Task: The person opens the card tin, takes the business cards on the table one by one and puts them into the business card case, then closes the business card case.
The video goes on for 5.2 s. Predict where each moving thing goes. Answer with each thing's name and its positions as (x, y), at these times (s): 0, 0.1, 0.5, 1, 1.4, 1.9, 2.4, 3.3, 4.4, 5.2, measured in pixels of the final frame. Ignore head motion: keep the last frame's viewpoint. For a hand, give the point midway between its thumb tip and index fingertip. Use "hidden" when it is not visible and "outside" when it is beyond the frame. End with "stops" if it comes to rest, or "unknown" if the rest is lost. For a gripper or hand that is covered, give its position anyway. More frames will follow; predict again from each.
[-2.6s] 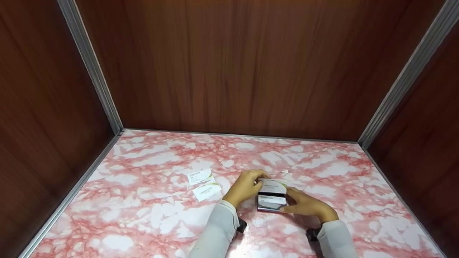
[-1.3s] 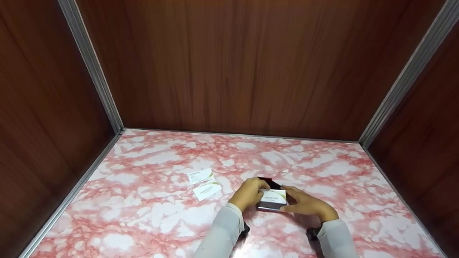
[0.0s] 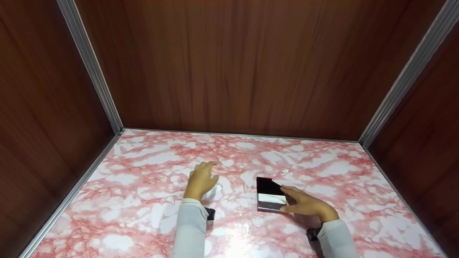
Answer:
white business card: (202, 175) (202, 175) (203, 176) (204, 175) (204, 175) (202, 173) (199, 167) (254, 168) (273, 191) (274, 190)
left hand: (222, 167) (216, 168) (207, 173) (204, 173) (205, 173) (205, 169) (197, 163) (252, 162) (269, 183) (270, 181)

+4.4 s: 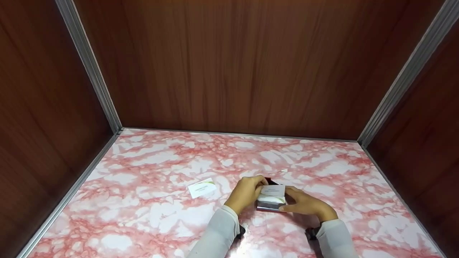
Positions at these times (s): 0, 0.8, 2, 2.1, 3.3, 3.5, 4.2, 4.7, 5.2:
left hand: (268, 183) (269, 181) (269, 185) (268, 185) (267, 197) (267, 199) (234, 178) (211, 183) (208, 187)

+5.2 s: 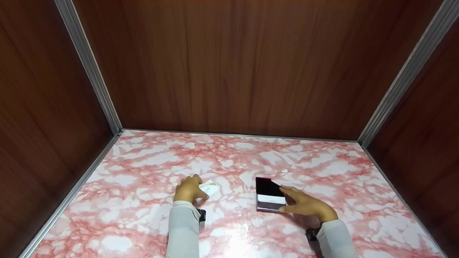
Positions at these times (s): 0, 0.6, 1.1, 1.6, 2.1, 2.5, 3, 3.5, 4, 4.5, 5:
white business card: (207, 189) (208, 190) (212, 188) (227, 176) (257, 180) (268, 184) (274, 192) (272, 193) (272, 196) (273, 200) (273, 200)
left hand: (208, 188) (209, 189) (215, 179) (228, 168) (255, 172) (264, 176) (269, 182) (267, 183) (265, 187) (267, 194) (267, 194)

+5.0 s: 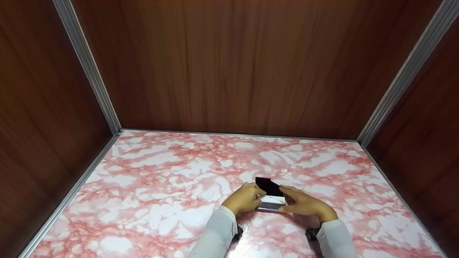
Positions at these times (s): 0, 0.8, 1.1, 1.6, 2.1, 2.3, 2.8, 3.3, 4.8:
left hand: (267, 194) (265, 178) (266, 177) (267, 178) (271, 178) (271, 181) (271, 196) (269, 203) (266, 201)

